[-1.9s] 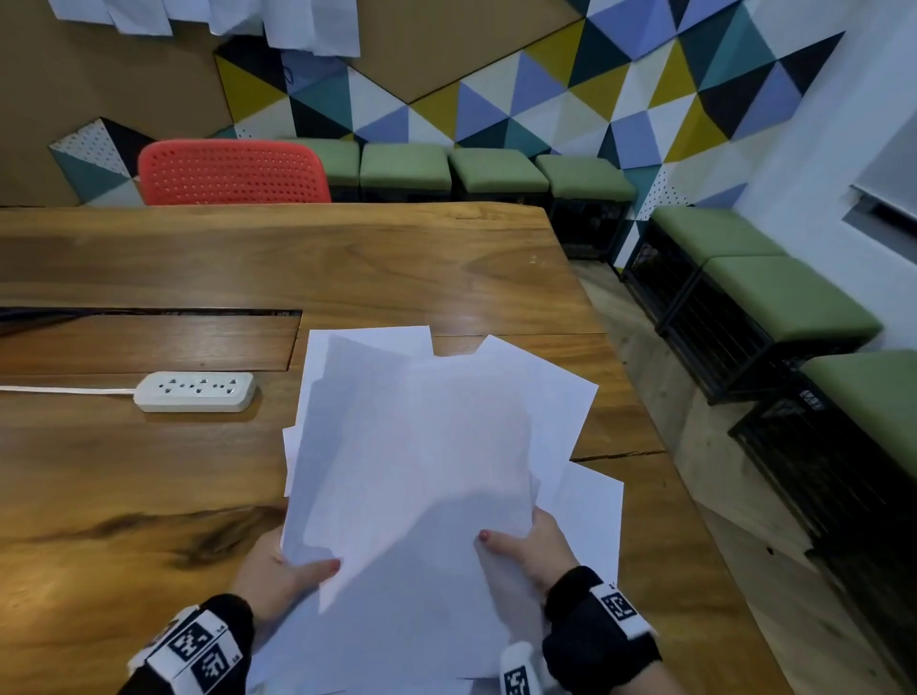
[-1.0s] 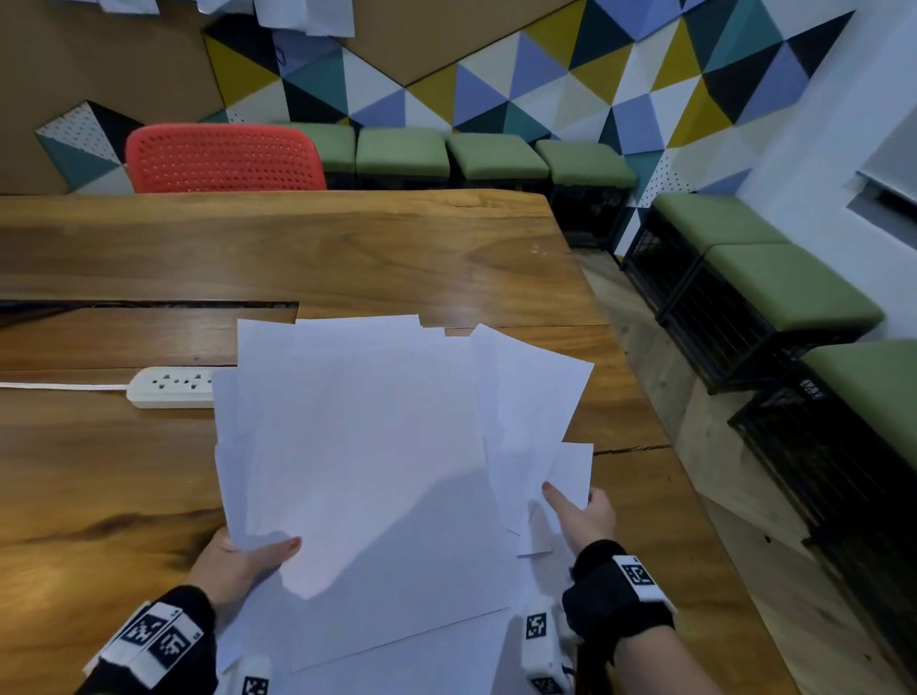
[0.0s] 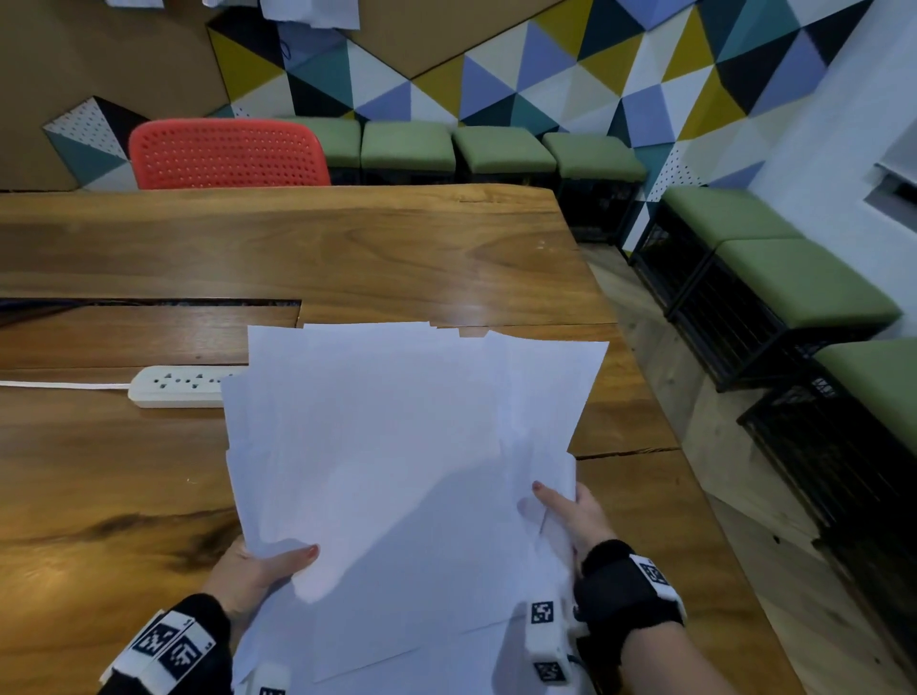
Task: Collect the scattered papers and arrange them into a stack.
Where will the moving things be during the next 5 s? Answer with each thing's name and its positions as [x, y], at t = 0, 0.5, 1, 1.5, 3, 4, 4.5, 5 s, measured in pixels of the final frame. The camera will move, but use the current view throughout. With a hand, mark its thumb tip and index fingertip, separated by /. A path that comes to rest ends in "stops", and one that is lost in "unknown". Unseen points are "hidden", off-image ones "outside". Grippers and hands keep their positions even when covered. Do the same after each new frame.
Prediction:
stack of white papers: [398, 502] [394, 505] [404, 506] [434, 499] [425, 463] [429, 487] [313, 472] [340, 429]
loose white paper sheet: hidden hidden hidden hidden hidden [602, 532] [503, 464] [491, 418]
left hand: [324, 551]/[320, 522] [316, 582]/[321, 530] [322, 557]/[317, 529] [317, 560]/[314, 529] [317, 569]/[318, 526] [346, 595]/[357, 530] [235, 538]/[233, 514] [270, 494]/[269, 471]
right hand: [522, 481]/[538, 483] [554, 533]/[539, 510] [529, 503]/[534, 489] [568, 500]/[576, 486] [539, 487]/[546, 466] [508, 542]/[513, 504] [546, 471]/[570, 463] [482, 444]/[517, 428]

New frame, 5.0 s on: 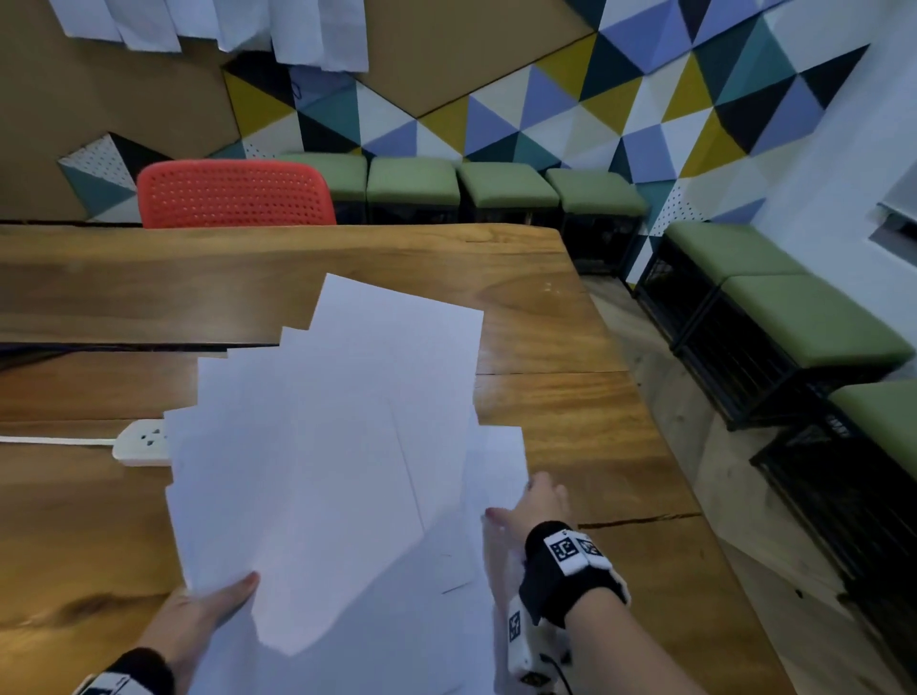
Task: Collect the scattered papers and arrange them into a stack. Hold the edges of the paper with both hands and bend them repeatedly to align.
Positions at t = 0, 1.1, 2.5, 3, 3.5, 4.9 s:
stack of white papers: [337, 494] [413, 509] hidden hidden hidden [469, 449]
left hand: [258, 574]/[257, 543] [321, 587]/[326, 565] unknown
right hand: [490, 510]/[527, 490] [475, 566]/[480, 553] unknown

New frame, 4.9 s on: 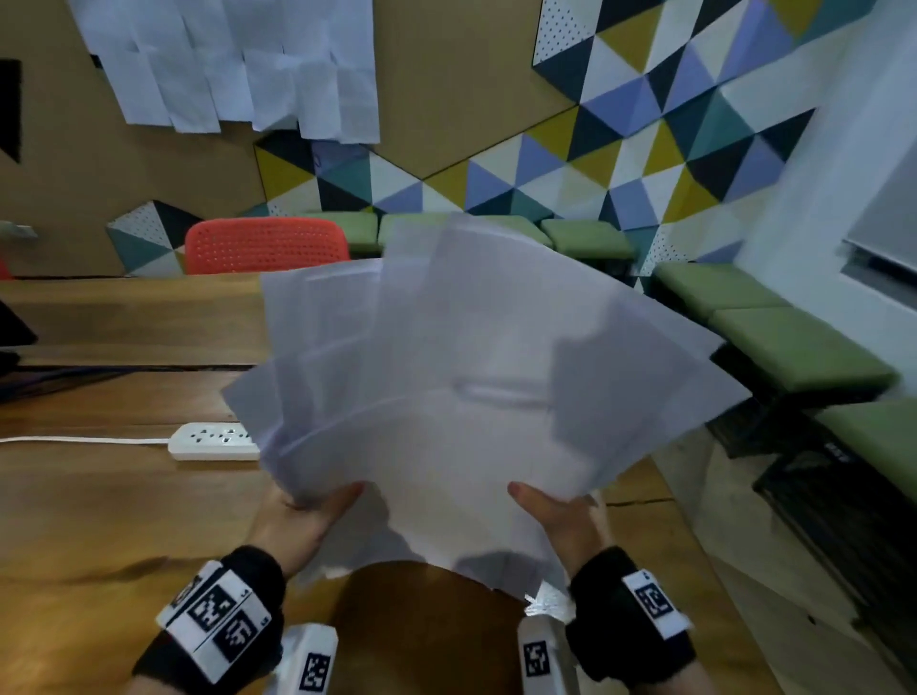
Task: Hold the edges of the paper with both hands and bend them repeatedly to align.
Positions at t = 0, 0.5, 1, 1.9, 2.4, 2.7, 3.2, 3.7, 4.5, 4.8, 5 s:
stack of white papers: [458, 408] [444, 420] [439, 467] [434, 459] [432, 449] [437, 461] [446, 443] [451, 467] [447, 453] [451, 465] [454, 463]
left hand: [382, 496]/[351, 461] [355, 541]/[348, 453] [372, 537]/[359, 442] [366, 520]/[356, 436] [376, 474]/[358, 456] [378, 529]/[365, 473] [384, 510]/[370, 466] [393, 534]/[373, 474] [390, 504]/[365, 428] [391, 509]/[352, 417] [395, 482]/[301, 371]
right hand: [507, 488]/[517, 470] [533, 477]/[544, 422] [535, 483]/[537, 404] [499, 521]/[515, 460] [474, 501]/[490, 473] [486, 514]/[499, 482] [498, 499]/[511, 482] [499, 524]/[515, 484] [511, 473]/[548, 425] [524, 467]/[579, 395] [538, 444]/[676, 347]

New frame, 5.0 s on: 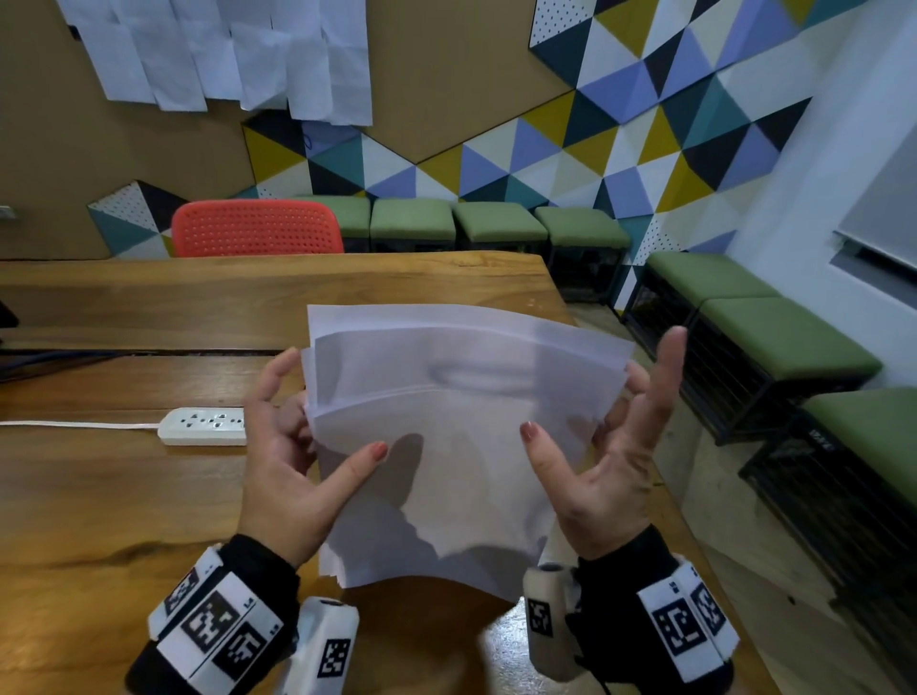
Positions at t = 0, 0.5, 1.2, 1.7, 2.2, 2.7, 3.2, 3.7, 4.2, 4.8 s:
stack of white papers: [451, 444] [443, 478] [437, 486] [443, 481] [441, 481] [441, 482] [440, 483] [440, 481] [439, 478] [441, 495]
left hand: [392, 463]/[295, 351] [389, 447]/[363, 380] [371, 457]/[282, 369] [385, 484]/[359, 454] [323, 404]/[316, 364] [329, 382]/[346, 384] [327, 378]/[347, 380] [332, 375]/[350, 373] [389, 465]/[332, 351] [382, 502]/[352, 390]
right hand: [535, 426]/[676, 329] [522, 448]/[527, 395] [520, 464]/[593, 390] [491, 491]/[512, 473] [558, 435]/[571, 380] [562, 397]/[552, 410] [555, 412]/[546, 415] [553, 409]/[546, 409] [507, 455]/[551, 391] [494, 494]/[524, 450]

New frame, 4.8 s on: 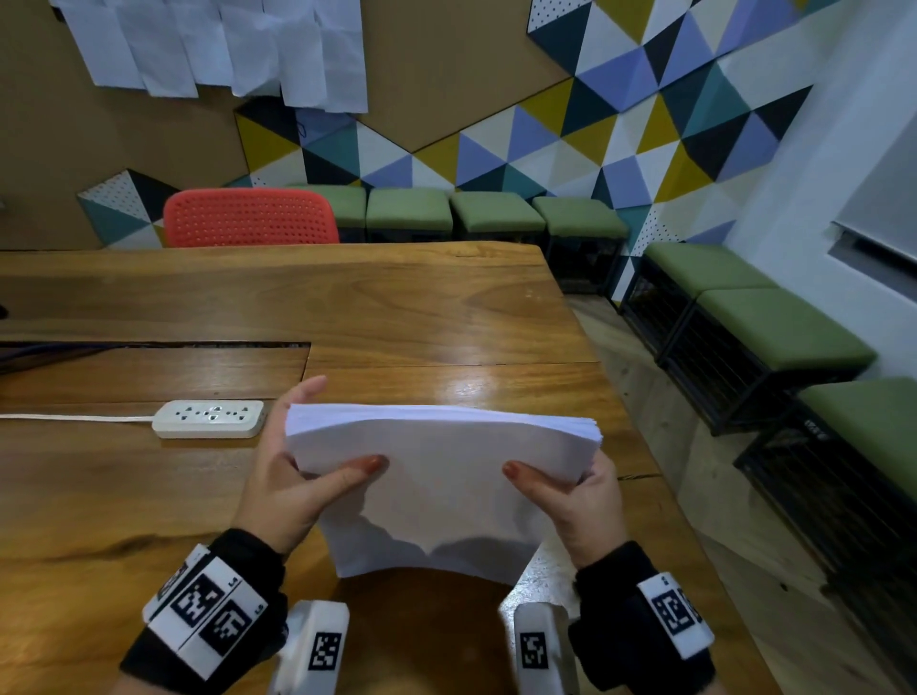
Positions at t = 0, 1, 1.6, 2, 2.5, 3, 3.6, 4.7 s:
stack of white papers: [438, 489] [441, 481] [444, 483] [446, 475] [446, 472] [393, 410] [442, 470] [432, 514]
left hand: [378, 496]/[348, 383] [368, 437]/[355, 359] [389, 491]/[379, 415] [385, 469]/[380, 450] [388, 476]/[375, 455] [345, 435]/[345, 437] [311, 499]/[319, 450] [311, 429]/[299, 405]
right hand: [492, 487]/[522, 442] [525, 453]/[565, 373] [501, 464]/[511, 430] [497, 486]/[506, 471] [491, 496]/[505, 479] [513, 503]/[579, 461] [539, 494]/[552, 470] [582, 465]/[572, 436]

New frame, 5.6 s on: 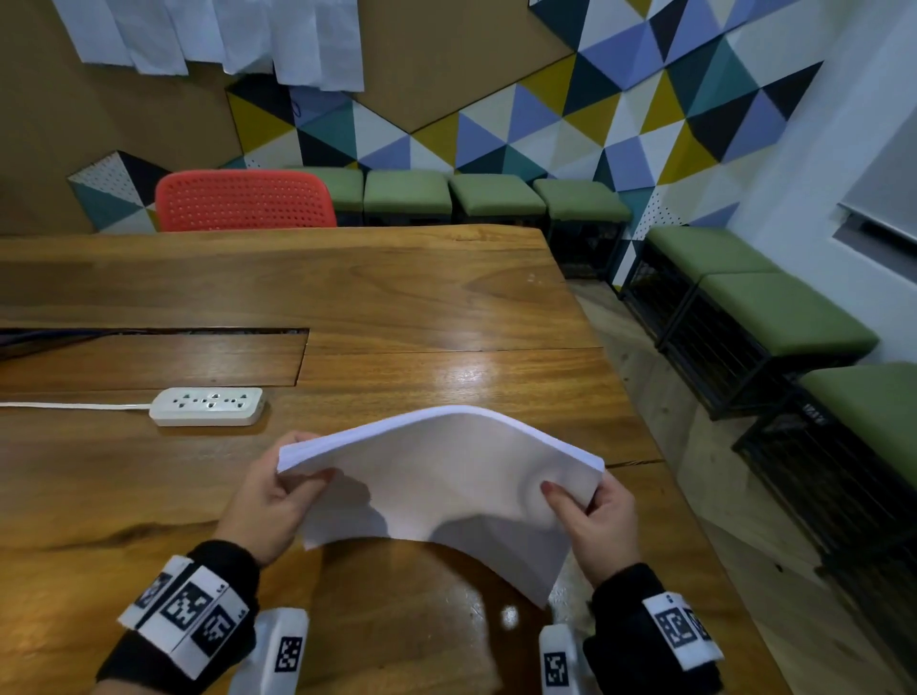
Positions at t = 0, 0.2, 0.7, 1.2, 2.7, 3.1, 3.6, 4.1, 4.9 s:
stack of white papers: [444, 480] [455, 487] [438, 482] [439, 494] [433, 490] [435, 487] [436, 484] [438, 481] [468, 413]
left hand: [334, 473]/[338, 451] [349, 497]/[351, 476] [349, 494]/[335, 473] [291, 436]/[292, 419] [281, 453]/[296, 443] [287, 447]/[293, 415] [339, 497]/[327, 474] [341, 505]/[336, 494] [356, 502]/[356, 438]
right hand: [545, 491]/[550, 472] [533, 510]/[547, 486] [523, 505]/[550, 492] [582, 465]/[582, 435] [577, 462]/[565, 459] [574, 469]/[578, 431] [525, 492]/[537, 478] [532, 498]/[539, 486] [529, 454]/[533, 438]

